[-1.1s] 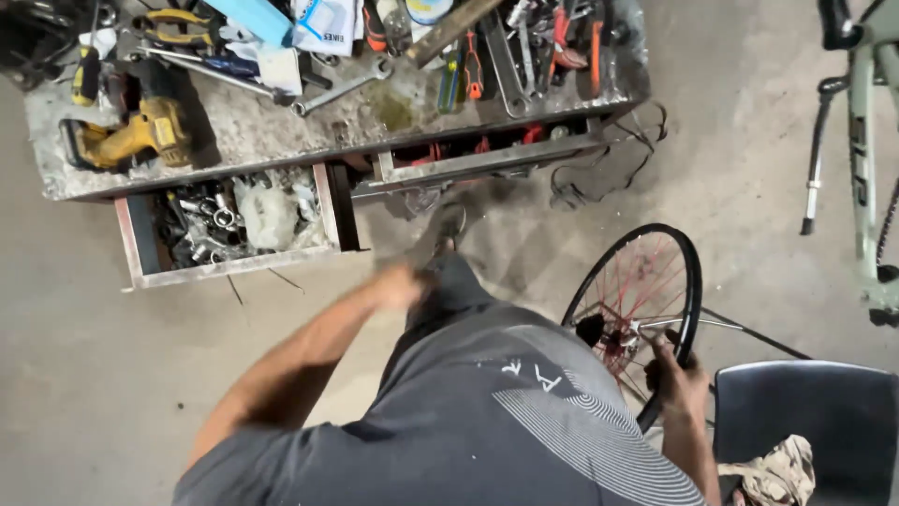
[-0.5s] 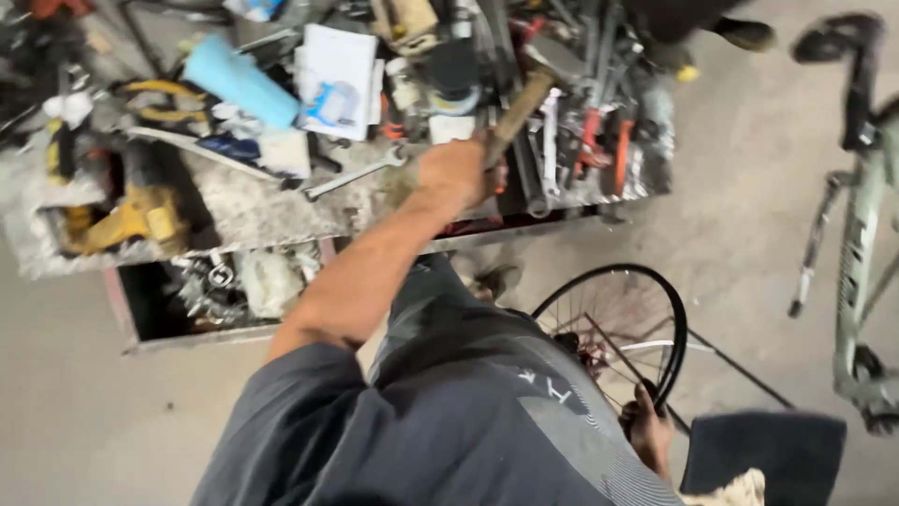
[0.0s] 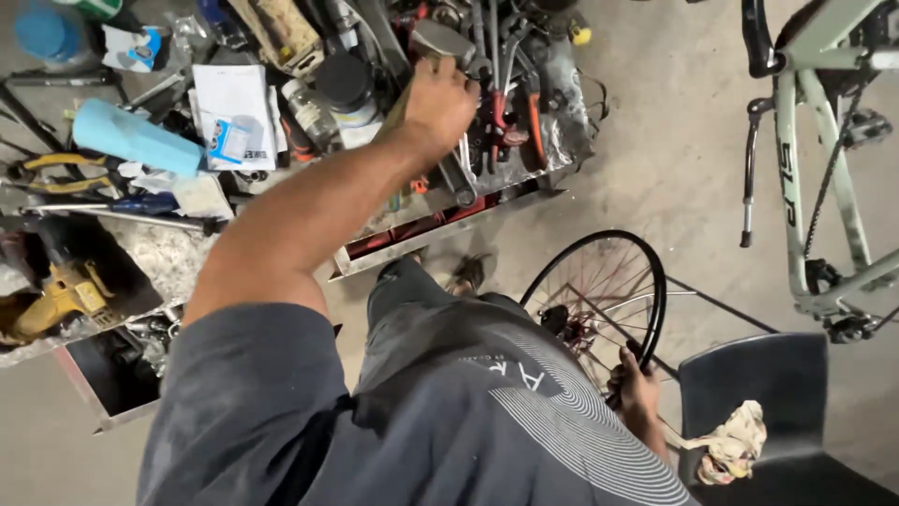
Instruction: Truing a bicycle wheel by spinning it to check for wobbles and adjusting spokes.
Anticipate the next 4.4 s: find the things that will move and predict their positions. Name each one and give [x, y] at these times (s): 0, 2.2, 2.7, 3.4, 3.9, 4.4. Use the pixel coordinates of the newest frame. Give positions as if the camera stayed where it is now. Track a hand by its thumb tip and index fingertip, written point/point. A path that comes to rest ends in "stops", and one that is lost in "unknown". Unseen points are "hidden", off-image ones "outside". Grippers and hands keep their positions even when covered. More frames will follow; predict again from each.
black bicycle wheel with red spokes: [590, 320] hidden hidden [514, 390] [552, 349] [588, 335]
light blue plastic cup: [136, 138] [136, 138] [145, 131] [67, 181] [71, 191] [71, 191]
white paper booklet with blue label: [235, 117] [235, 117] [235, 117] [235, 117] [241, 109] [213, 114]
left hand: [454, 109]/[457, 97] [84, 289]/[14, 256] [125, 142]/[67, 112] [53, 223]/[62, 221] [270, 168]/[223, 120] [253, 159]/[212, 116]

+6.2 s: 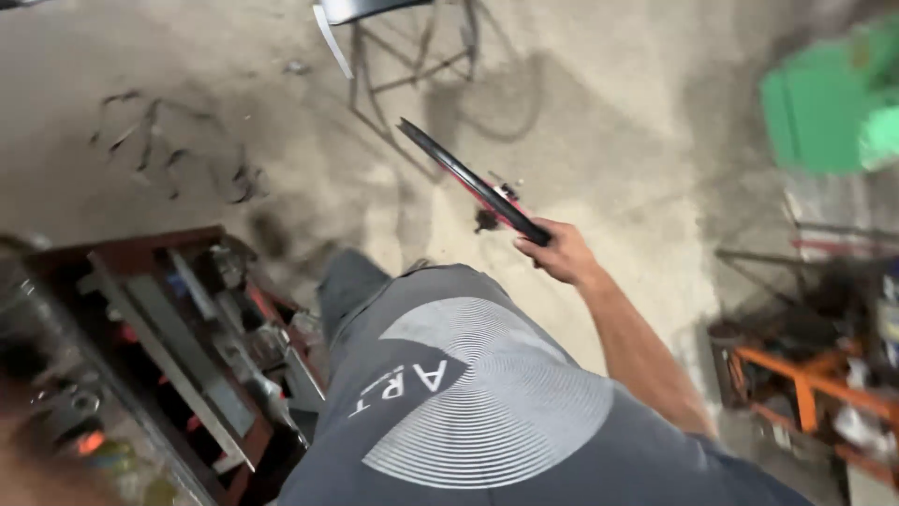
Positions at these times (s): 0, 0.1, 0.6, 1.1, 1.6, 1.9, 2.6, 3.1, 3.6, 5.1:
black bicycle wheel with red spokes: [480, 190] [478, 178] [501, 144] [454, 202] [479, 293] [460, 322] [445, 359] [456, 386] [455, 338] [530, 263]
roll of black tape: hidden [96, 297] [361, 123] [561, 116] [393, 382] [387, 411] [512, 339] [500, 431] [462, 374] [595, 343]
left hand: [79, 362]/[66, 383] [110, 298]/[109, 308] [356, 117]/[361, 133] [557, 131]/[527, 137] [396, 393]/[398, 361] [399, 402]/[404, 363] [511, 343]/[516, 332] [499, 438]/[490, 403] [459, 368]/[467, 356] [605, 329]/[599, 336]
right hand: [516, 242]/[516, 229] [525, 229]/[520, 206] [645, 150]/[625, 149] [572, 170]/[569, 152] [570, 242]/[568, 234] [576, 246]/[565, 245] [402, 395]/[403, 374] [483, 398]/[445, 373] [561, 301]/[537, 282] [547, 263]/[535, 252]

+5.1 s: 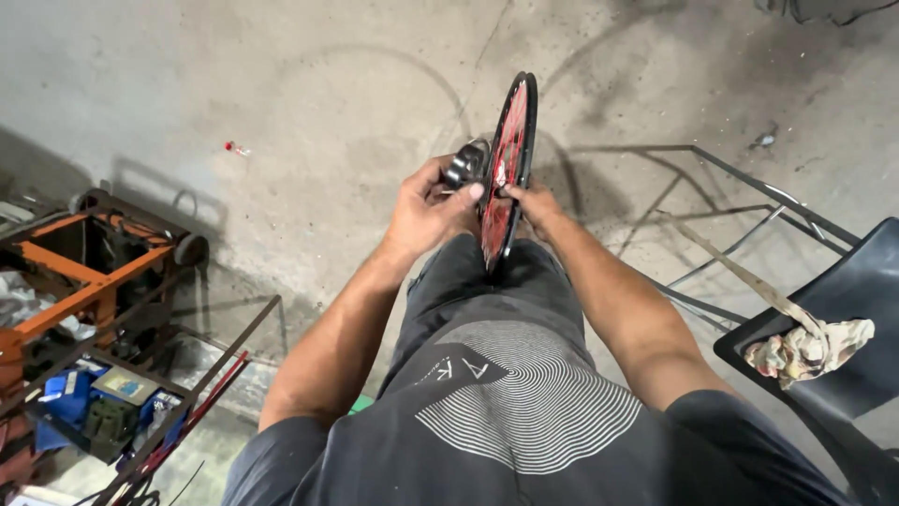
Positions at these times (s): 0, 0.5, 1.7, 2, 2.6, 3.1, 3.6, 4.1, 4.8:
roll of black tape: [468, 164] [468, 191] [478, 173] [476, 173] [426, 173] [474, 186] [487, 182] [496, 177] [487, 240]
left hand: [481, 191]/[467, 175] [496, 209]/[479, 184] [489, 199]/[476, 176] [484, 197]/[475, 171] [425, 182]/[425, 182] [474, 170]/[482, 152] [479, 171]/[504, 174] [507, 197]/[501, 155] [501, 243]/[495, 221]
right hand: [498, 185]/[507, 182] [499, 183]/[488, 170] [509, 156]/[508, 132] [510, 137]/[509, 116] [567, 239]/[563, 251] [562, 223]/[566, 182] [519, 171]/[511, 158] [522, 158]/[513, 157] [558, 123]/[557, 115]

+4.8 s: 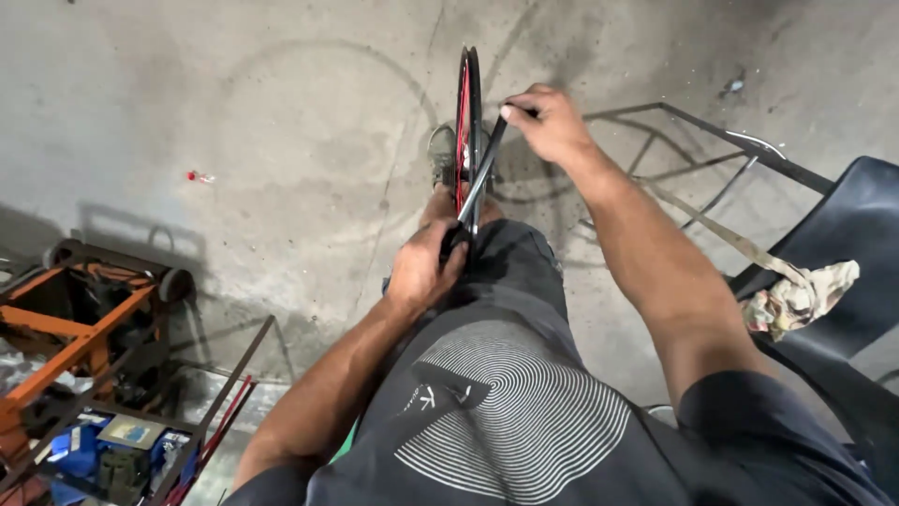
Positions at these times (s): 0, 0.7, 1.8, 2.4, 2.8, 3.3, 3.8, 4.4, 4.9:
black bicycle wheel with red spokes: [468, 148] [465, 138] [464, 145] [462, 147] [463, 139] [468, 151] [468, 146] [483, 132] [479, 122]
roll of black tape: [452, 245] [471, 228] [472, 232] [472, 229] [472, 236] [472, 242] [470, 236] [485, 80] [480, 240]
left hand: [466, 245]/[457, 223] [481, 231]/[472, 225] [482, 232]/[473, 232] [479, 233]/[473, 234] [480, 246]/[473, 238] [477, 252]/[472, 239] [473, 244]/[472, 233] [495, 89]/[487, 59] [491, 242]/[483, 222]
right hand: [506, 113]/[505, 104] [465, 123]/[465, 118] [470, 132]/[469, 123] [461, 122]/[467, 138] [460, 137]/[463, 158] [472, 154]/[470, 156] [468, 203]/[480, 193] [488, 55]/[482, 80] [486, 49]/[479, 74]

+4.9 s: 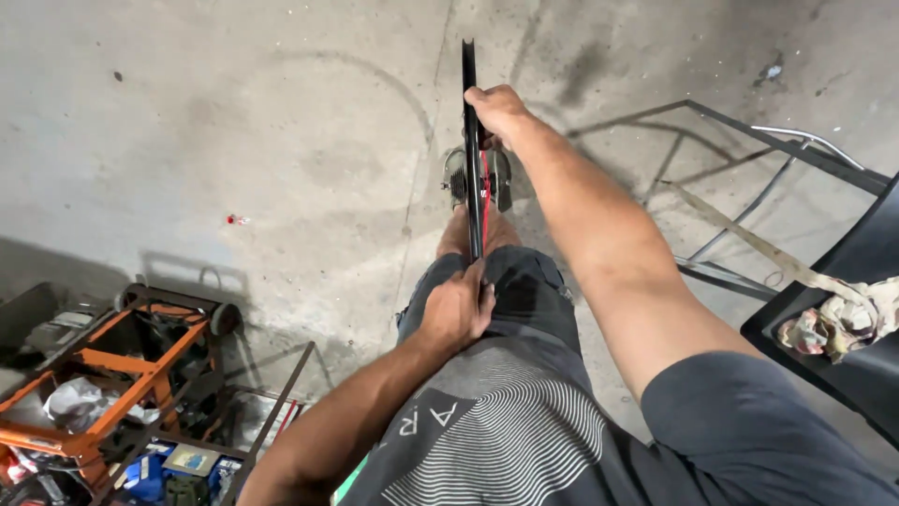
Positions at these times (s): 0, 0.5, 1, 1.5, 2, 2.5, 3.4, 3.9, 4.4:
black bicycle wheel with red spokes: [475, 162] [461, 166] [465, 168] [463, 140] [466, 134] [482, 145] [488, 140] [504, 146] [500, 147]
roll of black tape: [479, 285] [477, 269] [459, 128] [471, 274] [479, 265] [480, 172] [494, 251] [514, 216] [495, 281]
left hand: [490, 288]/[482, 266] [484, 268]/[474, 240] [470, 138]/[460, 116] [483, 277]/[469, 242] [485, 271]/[475, 240] [490, 177]/[473, 135] [505, 256]/[493, 215] [525, 213]/[505, 158] [506, 283]/[496, 242]
right hand: [471, 94]/[466, 118] [462, 220]/[472, 211] [460, 96]/[462, 110] [445, 60]/[454, 67] [472, 220]/[480, 208] [484, 60]/[477, 71] [485, 204]/[497, 192] [506, 58]/[501, 85] [498, 91]/[504, 84]

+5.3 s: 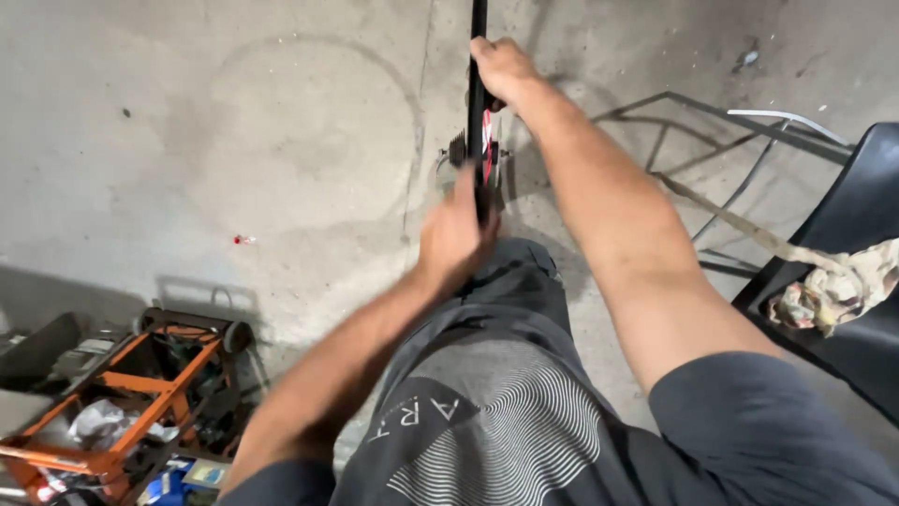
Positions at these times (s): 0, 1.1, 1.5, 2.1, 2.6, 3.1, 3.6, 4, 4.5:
black bicycle wheel with red spokes: [480, 134] [473, 151] [465, 142] [451, 131] [449, 139] [446, 140] [451, 123] [459, 134] [452, 119]
roll of black tape: [480, 208] [466, 116] [469, 278] [462, 248] [437, 155] [452, 266] [454, 215] [458, 226] [459, 258]
left hand: [491, 202]/[474, 161] [480, 125]/[470, 100] [478, 272]/[464, 230] [463, 256]/[458, 225] [448, 163]/[432, 121] [462, 266]/[457, 230] [468, 216]/[459, 194] [467, 212]/[448, 183] [467, 258]/[460, 215]
right hand: [479, 34]/[479, 61] [472, 72]/[474, 76] [458, 36]/[453, 47] [453, 209]/[462, 212] [434, 43]/[442, 70] [430, 55]/[442, 66] [448, 155]/[459, 166] [447, 38]/[451, 83] [445, 133]/[463, 115]

